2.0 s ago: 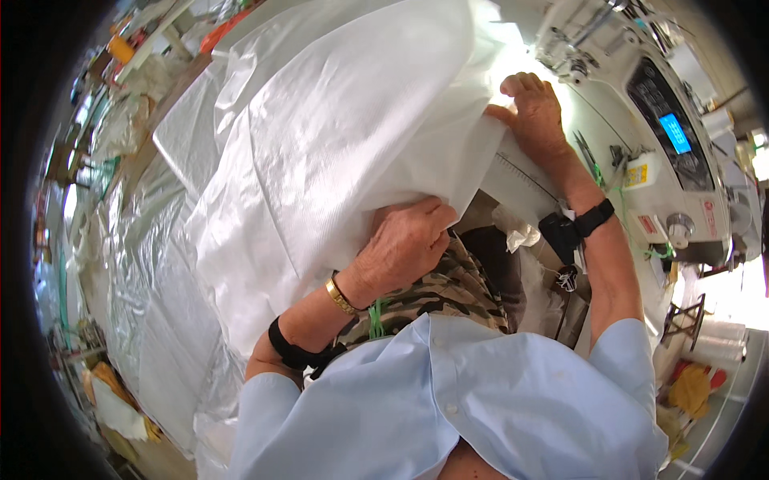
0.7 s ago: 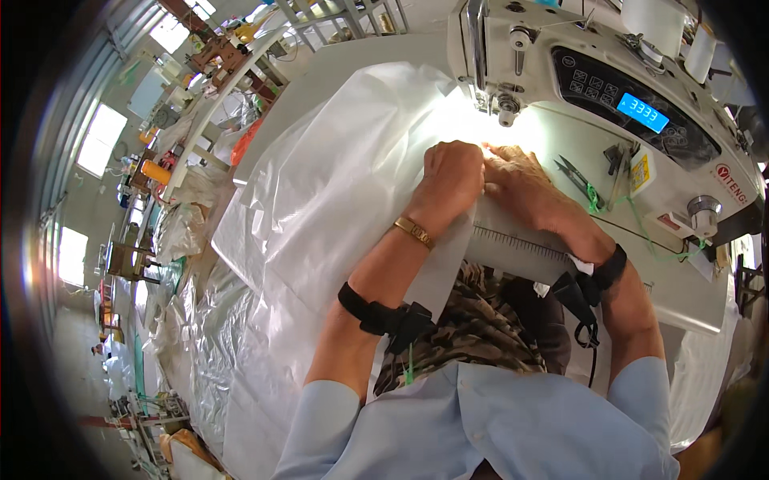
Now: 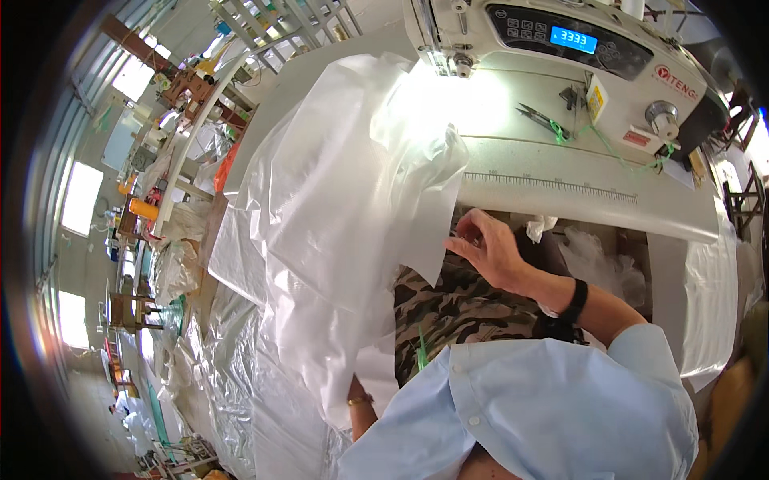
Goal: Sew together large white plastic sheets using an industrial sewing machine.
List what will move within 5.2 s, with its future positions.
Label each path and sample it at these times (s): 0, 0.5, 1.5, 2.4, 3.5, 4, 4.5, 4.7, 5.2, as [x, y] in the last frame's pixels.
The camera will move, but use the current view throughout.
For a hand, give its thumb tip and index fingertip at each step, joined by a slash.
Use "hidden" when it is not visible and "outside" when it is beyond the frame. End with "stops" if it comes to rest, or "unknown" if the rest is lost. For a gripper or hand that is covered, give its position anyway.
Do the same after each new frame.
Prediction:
large white woven plastic sheet: [342, 216] [307, 243] [352, 232] [370, 241] [339, 323] [334, 323] [341, 287] [327, 213] [333, 250]
left hand: [358, 345]/[355, 339] [191, 233]/[182, 229] [308, 286]/[313, 262] [420, 303]/[407, 293] [406, 336]/[417, 309] [410, 307]/[418, 315] [332, 221]/[321, 216] [389, 299]/[379, 295] [427, 327]/[426, 325]
right hand: [448, 244]/[460, 229] [434, 305]/[423, 299] [466, 300]/[475, 277] [427, 347]/[437, 338] [432, 325]/[429, 318] [427, 330]/[410, 325] [321, 181]/[327, 168] [321, 205]/[321, 186] [399, 252]/[392, 224]

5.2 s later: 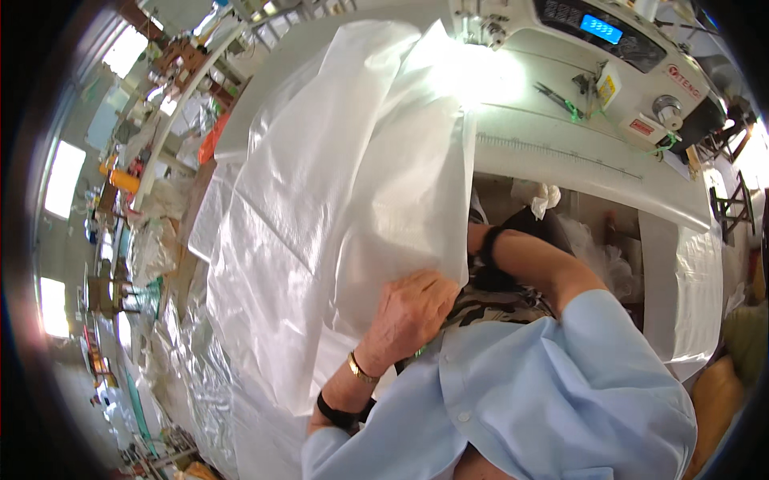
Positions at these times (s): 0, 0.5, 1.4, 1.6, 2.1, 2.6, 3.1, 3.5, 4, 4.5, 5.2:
large white woven plastic sheet: [342, 210] [336, 148] [307, 155] [320, 165] [317, 218] [337, 268] [334, 286] [334, 294] [337, 288] [339, 290] [341, 296]
left hand: [452, 292]/[451, 289] [419, 255]/[428, 242] [406, 285]/[403, 285] [438, 295]/[439, 293] [435, 295]/[435, 289] [449, 312]/[437, 315] [429, 293]/[435, 267] [397, 310]/[411, 287] [426, 288]/[434, 295] [431, 287]/[433, 289] [436, 282]/[437, 301]
right hand: [407, 219]/[401, 190] [348, 160]/[345, 141] [430, 252]/[413, 238] [427, 250]/[413, 237] [487, 275]/[475, 265] [460, 273]/[444, 270] [443, 268]/[423, 262] [451, 273]/[429, 266] [457, 276]/[437, 272] [464, 279]/[445, 277] [462, 277]/[448, 273]

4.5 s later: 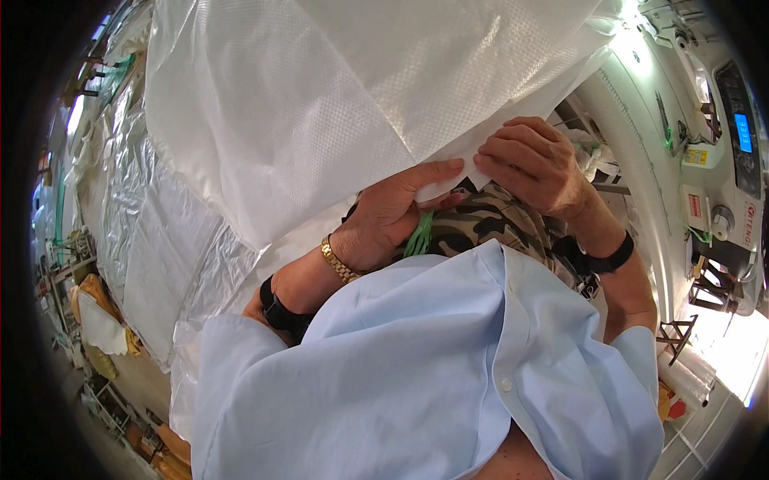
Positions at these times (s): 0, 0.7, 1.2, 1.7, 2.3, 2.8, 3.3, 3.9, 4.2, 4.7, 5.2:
large white woven plastic sheet: [342, 96] [341, 104] [339, 105] [336, 109] [339, 98] [341, 96] [343, 91] [364, 58] [367, 34] outside outside
left hand: [459, 160]/[456, 165] [469, 159]/[458, 181] [461, 167]/[454, 178] [449, 166]/[439, 175] [460, 157]/[451, 175] [465, 158]/[467, 182] [461, 163]/[469, 175] [481, 350]/[499, 287] [470, 183]/[489, 150] [452, 168]/[461, 160] [474, 189]/[487, 176]
right hand: [498, 178]/[486, 160] [500, 174]/[494, 158] [503, 167]/[488, 152] [498, 174]/[485, 161] [497, 174]/[490, 174] [498, 177]/[493, 171] [494, 162]/[485, 147] [496, 183]/[485, 164] [491, 188]/[499, 174] [507, 162]/[519, 147] [516, 140]/[524, 135]

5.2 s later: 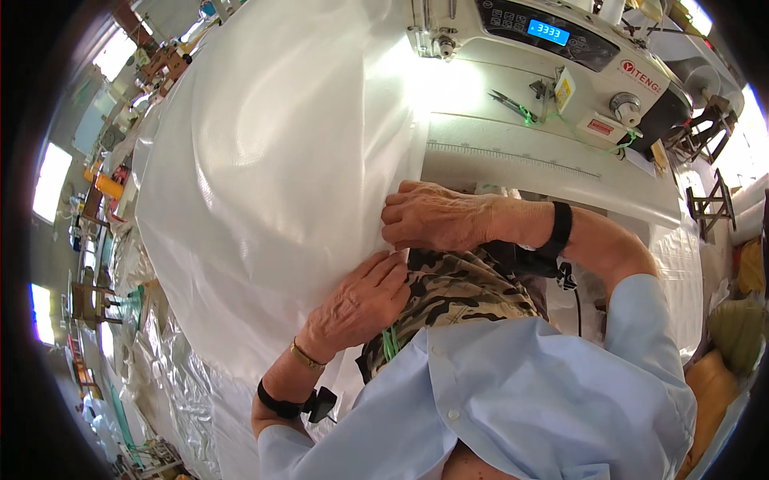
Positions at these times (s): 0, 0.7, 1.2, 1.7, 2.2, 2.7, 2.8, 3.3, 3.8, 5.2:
large white woven plastic sheet: [282, 180] [283, 156] [293, 138] [299, 138] [306, 141] [300, 133] [301, 131] [296, 116] [287, 127] [280, 132]
left hand: [397, 300]/[400, 286] [373, 277]/[382, 265] [362, 274]/[372, 267] [373, 286]/[385, 276] [394, 284]/[402, 280] [393, 231]/[397, 230] [397, 219]/[401, 216] [418, 157]/[420, 150] [429, 123]/[429, 120] [415, 118]/[410, 121]
right hand: [402, 250]/[406, 242] [407, 202]/[417, 189] [409, 174]/[419, 161] [414, 142]/[423, 129] [420, 149]/[426, 119] [418, 141]/[423, 109] [417, 141]/[422, 110] [424, 141]/[424, 108] [436, 114]/[428, 112] [434, 119]/[427, 112]

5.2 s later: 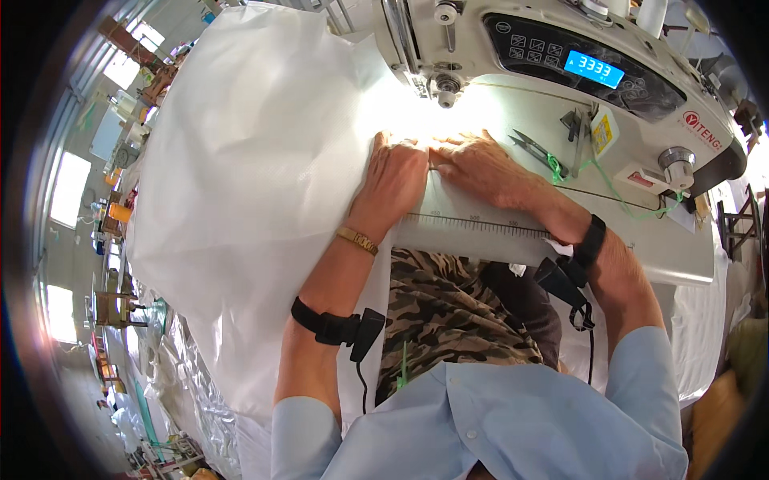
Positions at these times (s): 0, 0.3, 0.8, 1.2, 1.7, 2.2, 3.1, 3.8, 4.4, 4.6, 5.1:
large white woven plastic sheet: [264, 198] [259, 194] [261, 195] [256, 192] [256, 193] [262, 192] [255, 208] [240, 223] [236, 220] [238, 220] [244, 232]
black thread snips with green string: [538, 152] [538, 152] [538, 152] [538, 152] [538, 152] hidden hidden [473, 164] [428, 130] [444, 148] [520, 165]
left hand: [418, 164]/[414, 166] [426, 151]/[419, 150] [423, 148]/[417, 148] [419, 150]/[413, 151] [417, 150]/[410, 153] [421, 169]/[419, 171] [402, 122]/[397, 120] [383, 147]/[379, 151] [388, 146]/[385, 149] [393, 147]/[389, 149] [406, 187]/[401, 168]
right hand: [440, 169]/[434, 155] [441, 153]/[444, 154] [449, 149]/[444, 143] [438, 115]/[449, 108] [443, 103]/[451, 108] [447, 108]/[450, 105] [468, 152]/[475, 134] [483, 169]/[490, 163] [440, 142]/[441, 143] [449, 158]/[455, 155] [413, 162]/[410, 133]

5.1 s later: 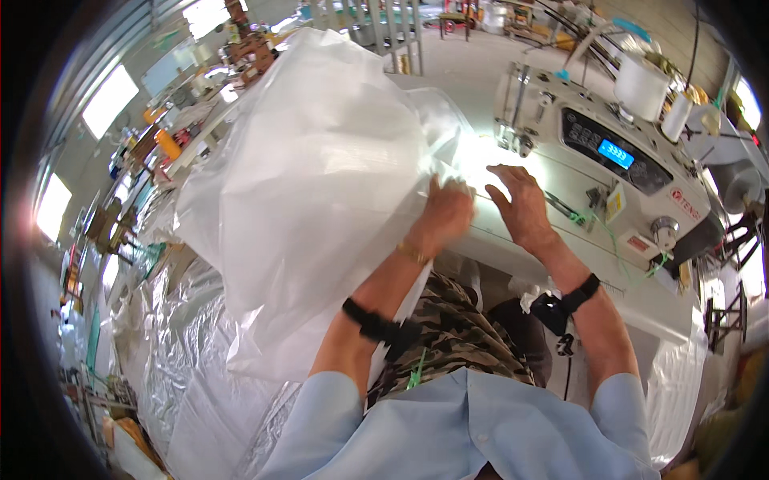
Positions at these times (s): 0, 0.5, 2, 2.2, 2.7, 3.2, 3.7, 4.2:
large white woven plastic sheet: [318, 198] [317, 221] [575, 158] [675, 268] hidden hidden hidden hidden
left hand: [469, 211]/[469, 196] [218, 336]/[203, 334] [305, 251]/[322, 206] [314, 245]/[331, 186] [404, 241]/[414, 237] [387, 294]/[390, 291] [315, 301]/[315, 298] [298, 272]/[289, 270]
right hand: [487, 191]/[491, 170] [405, 148]/[431, 121] [498, 403]/[493, 380] [632, 432]/[656, 402] [696, 454]/[699, 451] [663, 324]/[663, 313] [508, 232]/[503, 221] [511, 236]/[513, 219]

